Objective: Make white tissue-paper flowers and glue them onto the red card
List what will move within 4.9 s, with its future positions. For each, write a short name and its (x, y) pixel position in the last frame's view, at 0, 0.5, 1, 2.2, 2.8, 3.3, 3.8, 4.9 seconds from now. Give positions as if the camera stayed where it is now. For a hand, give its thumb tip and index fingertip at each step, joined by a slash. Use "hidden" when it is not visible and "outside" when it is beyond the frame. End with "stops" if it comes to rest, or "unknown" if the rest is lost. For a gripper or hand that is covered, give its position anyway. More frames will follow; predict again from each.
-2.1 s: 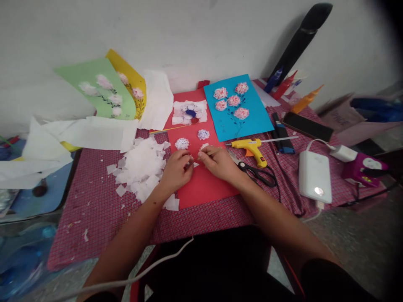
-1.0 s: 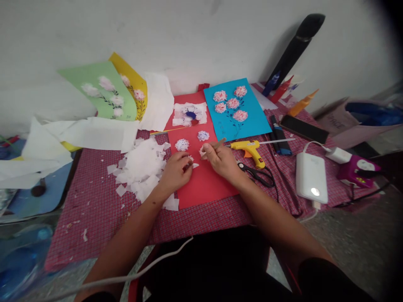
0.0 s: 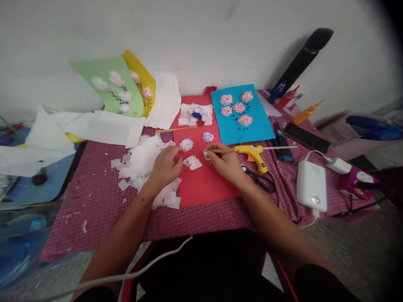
metal tweezers: (215, 151) (215, 150) (212, 153) (200, 168) (201, 167) (210, 165) (204, 167) (207, 165)
left hand: (180, 159)/(185, 154) (181, 164)/(182, 165) (180, 165)/(183, 168) (184, 164)/(186, 166) (185, 163)/(185, 167) (185, 164)/(186, 167) (187, 169)/(186, 168) (190, 165)/(187, 168)
right hand: (206, 151)/(204, 151) (206, 154)/(206, 157) (203, 158)/(201, 159) (193, 170)/(188, 169) (194, 169)/(189, 170) (201, 168)/(198, 171) (197, 170)/(193, 171) (202, 161)/(196, 157)

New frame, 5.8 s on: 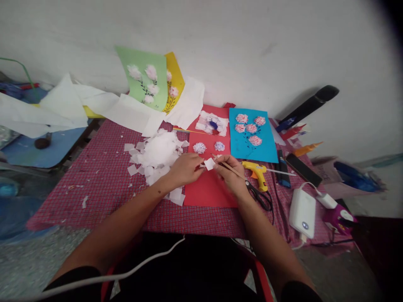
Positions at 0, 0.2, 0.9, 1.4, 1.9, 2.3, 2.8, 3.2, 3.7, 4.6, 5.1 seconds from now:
metal tweezers: (227, 169) (226, 170) (237, 160) (227, 164) (239, 158) (229, 161) (228, 164) (232, 160) (223, 163) (220, 165) (225, 164)
left hand: (203, 167)/(201, 169) (207, 167)/(210, 166) (208, 166)/(209, 166) (210, 169)/(211, 168) (210, 168)/(216, 160) (210, 163)/(211, 162) (211, 167)/(209, 164) (201, 162)/(206, 154) (202, 173)/(208, 157) (199, 165)/(207, 158) (200, 165)/(207, 158)
right hand: (214, 165)/(218, 162) (212, 165)/(216, 163) (232, 160)/(225, 155) (221, 163)/(213, 161) (230, 156)/(221, 159) (224, 159)/(217, 165) (220, 161)/(215, 163) (225, 157)/(220, 160) (214, 163)/(212, 168) (211, 166)/(207, 168) (215, 164)/(211, 167)

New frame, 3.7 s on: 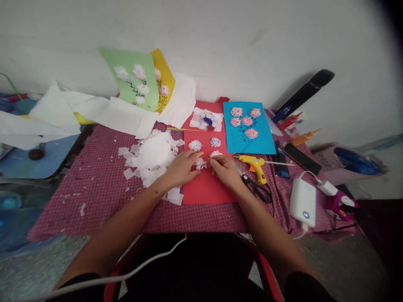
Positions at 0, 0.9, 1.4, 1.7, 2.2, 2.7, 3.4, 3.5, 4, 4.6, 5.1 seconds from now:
metal tweezers: (219, 159) (216, 161) (220, 160) (221, 156) (222, 154) (203, 166) (205, 168) (213, 165) (223, 142) (208, 145) (203, 147)
small white tissue square: hidden hidden hidden hidden hidden hidden (186, 175) (188, 171) (199, 154) (197, 156) (196, 158)
left hand: (199, 171)/(204, 154) (196, 164)/(203, 156) (196, 164)/(203, 156) (197, 163)/(203, 152) (189, 159)/(197, 148) (178, 165)/(182, 167) (179, 169)/(185, 170) (179, 165)/(187, 166) (190, 162)/(196, 157) (190, 165)/(198, 161) (187, 160)/(192, 159)
right hand: (210, 160)/(208, 165) (207, 163)/(203, 165) (211, 161)/(207, 164) (212, 158)/(209, 160) (212, 154)/(208, 155) (196, 167)/(195, 171) (198, 170)/(196, 174) (201, 167)/(199, 170) (211, 145)/(210, 150) (205, 146)/(206, 154) (200, 150)/(201, 156)

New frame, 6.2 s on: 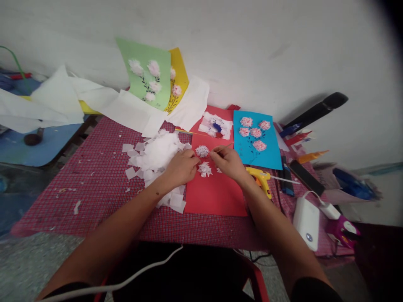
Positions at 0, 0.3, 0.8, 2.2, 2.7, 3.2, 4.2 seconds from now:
metal tweezers: (220, 150) (221, 152) (225, 154) (238, 153) (243, 158) (233, 165) (232, 164)
left hand: (195, 165)/(199, 165) (198, 167)/(201, 166) (201, 162)/(200, 165) (199, 155)/(201, 156) (200, 153)/(202, 153) (203, 154)/(203, 153) (207, 159)/(203, 154)
right hand: (211, 153)/(210, 158) (214, 153)/(214, 159) (215, 156)/(215, 159) (229, 149)/(219, 149) (230, 154)/(226, 154) (220, 160)/(216, 161) (221, 160)/(217, 161)

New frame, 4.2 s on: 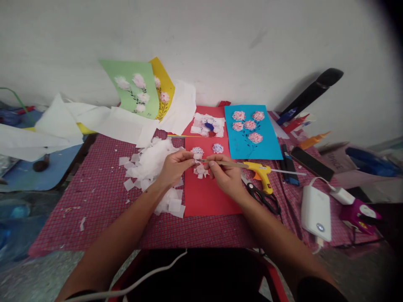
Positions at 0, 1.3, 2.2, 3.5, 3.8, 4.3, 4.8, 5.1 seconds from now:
metal tweezers: (222, 163) (221, 163) (204, 144) (204, 142) (200, 145) (198, 148) (200, 150) (201, 150)
left hand: (197, 161)/(195, 156) (199, 164)/(197, 159) (197, 159)/(197, 160) (192, 164)/(198, 160) (196, 161)/(198, 163) stops
right hand: (210, 161)/(208, 162) (209, 163)/(204, 164) (194, 150)/(198, 157) (197, 148)/(201, 154) (194, 151)/(201, 157) (195, 156)/(201, 161) stops

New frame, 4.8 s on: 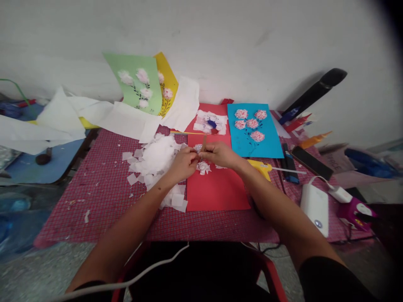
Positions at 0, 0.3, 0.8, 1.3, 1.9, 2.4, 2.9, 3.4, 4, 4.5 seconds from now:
metal tweezers: (203, 147) (205, 146) (217, 146) (223, 157) (218, 165) (218, 166) (220, 169) (223, 162) (224, 158) (232, 177)
small white tissue square: hidden hidden hidden hidden (182, 177) (188, 159) (194, 160) (198, 161) (199, 160) (205, 169)
left hand: (195, 159)/(200, 162) (196, 160)/(201, 163) (189, 156)/(195, 154) (183, 160)/(187, 162) (178, 178)/(180, 176) (188, 161)/(187, 158) (191, 164)/(197, 155) (195, 163)/(200, 160) (197, 162)/(203, 156) (204, 167)/(200, 165)
right hand: (199, 155)/(204, 159) (199, 153)/(204, 158) (207, 151)/(209, 155) (213, 157)/(210, 159) (206, 170)/(204, 172) (213, 167)/(210, 167) (210, 168)/(205, 166) (213, 160)/(211, 161) (214, 157)/(211, 160) (215, 175)/(211, 174)

